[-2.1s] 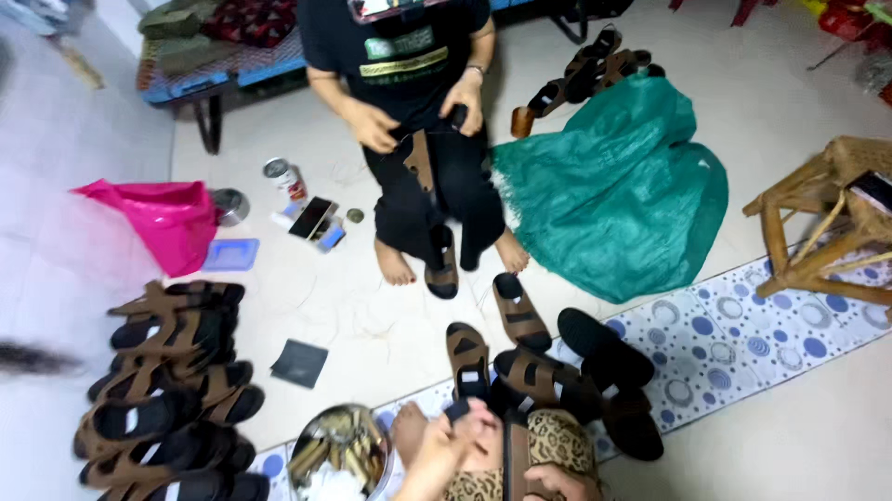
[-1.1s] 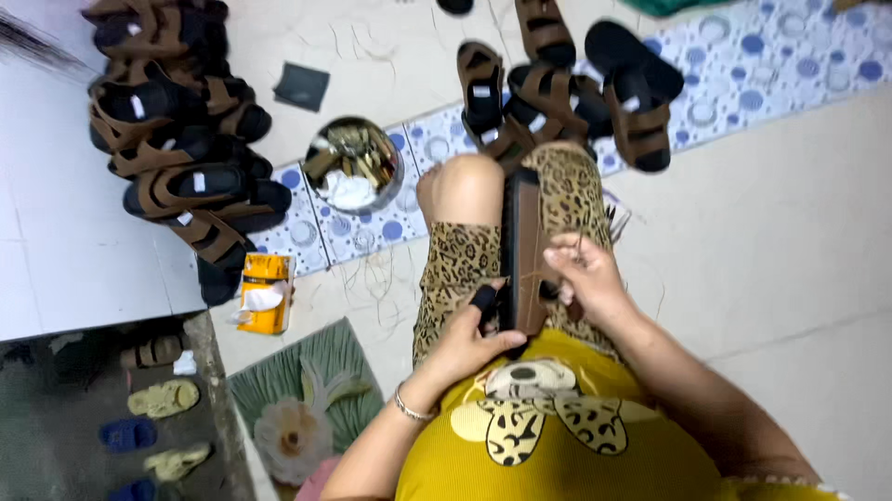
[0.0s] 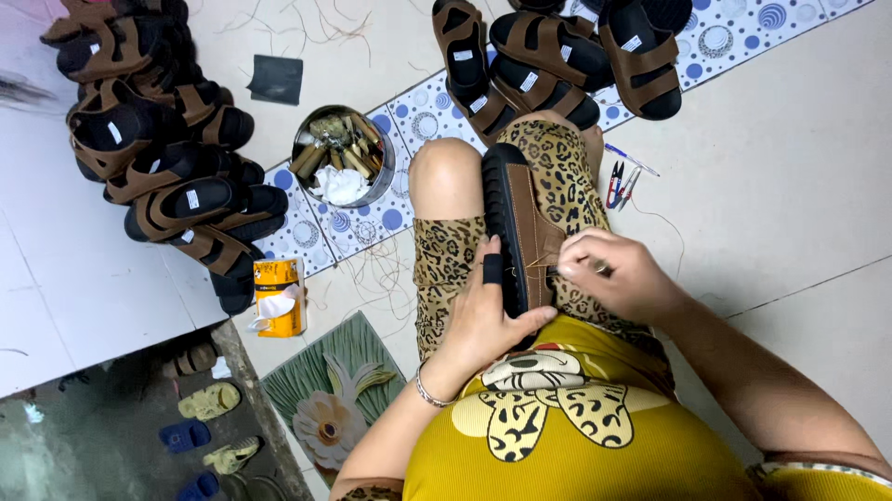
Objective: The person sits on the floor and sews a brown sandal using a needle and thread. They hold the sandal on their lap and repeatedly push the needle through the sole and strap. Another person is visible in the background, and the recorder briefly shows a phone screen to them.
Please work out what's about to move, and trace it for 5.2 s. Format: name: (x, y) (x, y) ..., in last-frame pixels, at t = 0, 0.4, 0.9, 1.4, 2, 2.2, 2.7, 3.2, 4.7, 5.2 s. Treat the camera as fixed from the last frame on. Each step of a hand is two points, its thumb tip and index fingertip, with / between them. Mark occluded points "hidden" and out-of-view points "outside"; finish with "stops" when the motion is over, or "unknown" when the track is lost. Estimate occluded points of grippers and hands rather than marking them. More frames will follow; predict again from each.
wooden-handled sewing awl: (591, 266) (605, 263) (823, 230) (762, 235) (686, 241) (576, 277) (565, 266) (546, 269) (609, 263) (596, 261)
thin tan sewing thread: (542, 260) (560, 265) (534, 286) (536, 279) (533, 297) (529, 279) (499, 275) hidden (541, 268) (536, 264)
left hand: (557, 320)/(496, 237) (555, 317)/(488, 233) (530, 328)/(499, 292) (415, 146)/(434, 156) (344, 212)/(328, 209) (475, 260)/(445, 218) (515, 315)/(492, 215) (510, 310)/(487, 218) (543, 308)/(497, 232) (539, 305)/(491, 232)
right hand: (565, 274)/(560, 277) (612, 275)/(600, 274) (891, 154)/(873, 139) (593, 334)/(586, 342) (685, 220)/(698, 174) (604, 267)/(586, 257) (558, 295)/(524, 269) (554, 286)/(525, 277) (570, 277)/(574, 284) (555, 275)/(559, 280)

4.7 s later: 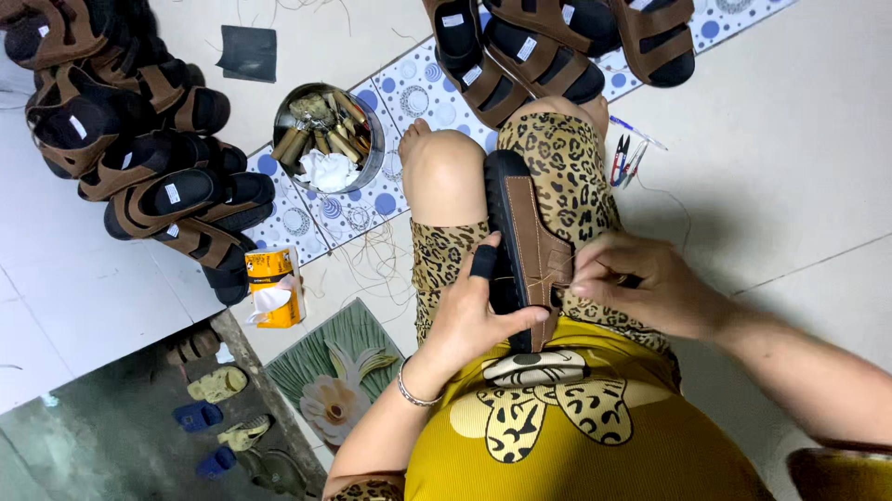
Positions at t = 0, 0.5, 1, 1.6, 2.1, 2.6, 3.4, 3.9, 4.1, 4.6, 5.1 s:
wooden-handled sewing awl: (620, 280) (606, 275) (605, 266) (593, 267) (602, 253) (609, 242) (687, 204) (575, 242) (570, 240) (571, 255) (553, 251)
thin tan sewing thread: (546, 285) (541, 278) (540, 274) (536, 260) (497, 270) (536, 269) (513, 267) (500, 265) stops
left hand: (548, 323)/(498, 236) (543, 318)/(491, 234) (544, 316)/(497, 238) (537, 295)/(531, 308) (451, 278)/(471, 289) (464, 258)/(490, 246) (342, 191)/(336, 195) (515, 297)/(488, 206) (517, 301)/(494, 209) (517, 294)/(491, 208) (492, 289)/(495, 263)
right hand: (578, 294)/(582, 300) (562, 291)/(566, 294) (564, 278)/(568, 291) (547, 244)/(541, 256) (556, 264)/(564, 292) (600, 259)/(594, 221) (660, 182)/(681, 133) (570, 272)/(534, 247) (568, 273)/(527, 251) (590, 275)/(535, 258) (548, 270)/(527, 236)

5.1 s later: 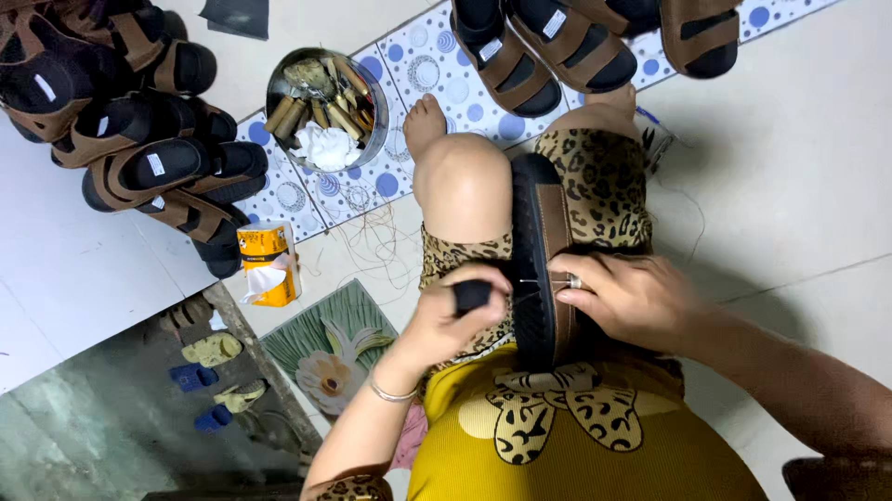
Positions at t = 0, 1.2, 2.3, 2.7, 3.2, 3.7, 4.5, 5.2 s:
wooden-handled sewing awl: (574, 283) (572, 281) (566, 285) (656, 276) (644, 298) (649, 264) (611, 288) (604, 274)
thin tan sewing thread: (513, 289) (519, 289) (531, 288) (563, 279) (562, 285) (514, 277) (524, 277) hidden
left hand: (508, 321)/(511, 291) (442, 281)/(419, 256) (526, 315)/(523, 291) (469, 281)/(476, 273) (467, 286)/(457, 258) (510, 309)/(510, 291) (322, 153)/(357, 166) (514, 296)/(485, 232)
right hand: (568, 302)/(548, 264) (624, 295)/(569, 281) (578, 309)/(545, 272) (626, 289)/(600, 279) (596, 320)/(600, 323) (609, 283)/(596, 279) (612, 309)/(588, 320) (623, 254)/(603, 225)

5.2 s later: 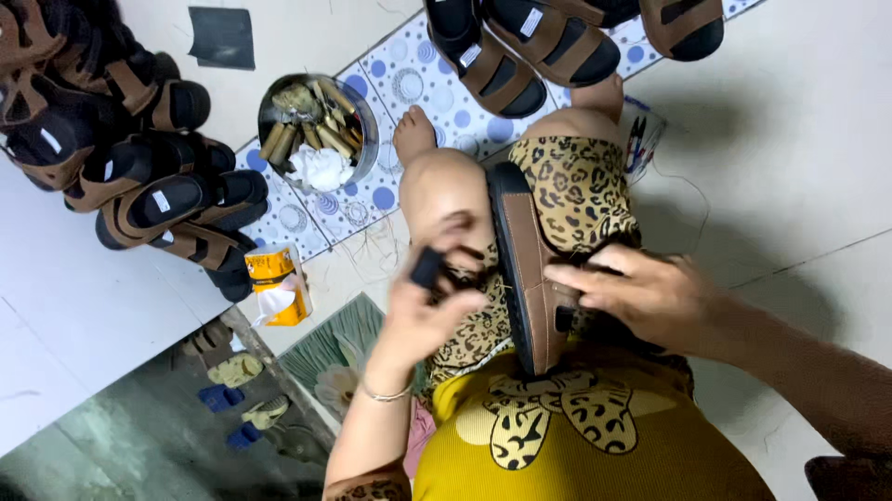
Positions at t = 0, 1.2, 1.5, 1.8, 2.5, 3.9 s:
wooden-handled sewing awl: (594, 271) (566, 275) (556, 274) (700, 254) (622, 295) hidden
thin tan sewing thread: hidden (511, 290) (518, 281) (549, 263) (541, 277) (549, 261)
left hand: (504, 302)/(469, 239) (496, 319)/(491, 291) (524, 306)/(522, 302) (471, 283)/(467, 279) (506, 312)/(505, 290) (313, 173)/(334, 206)
right hand: (612, 250)/(588, 222) (564, 292)/(554, 276) (558, 292)/(548, 271) (666, 279)/(630, 227) (605, 319)/(617, 329) (617, 206)/(631, 272)

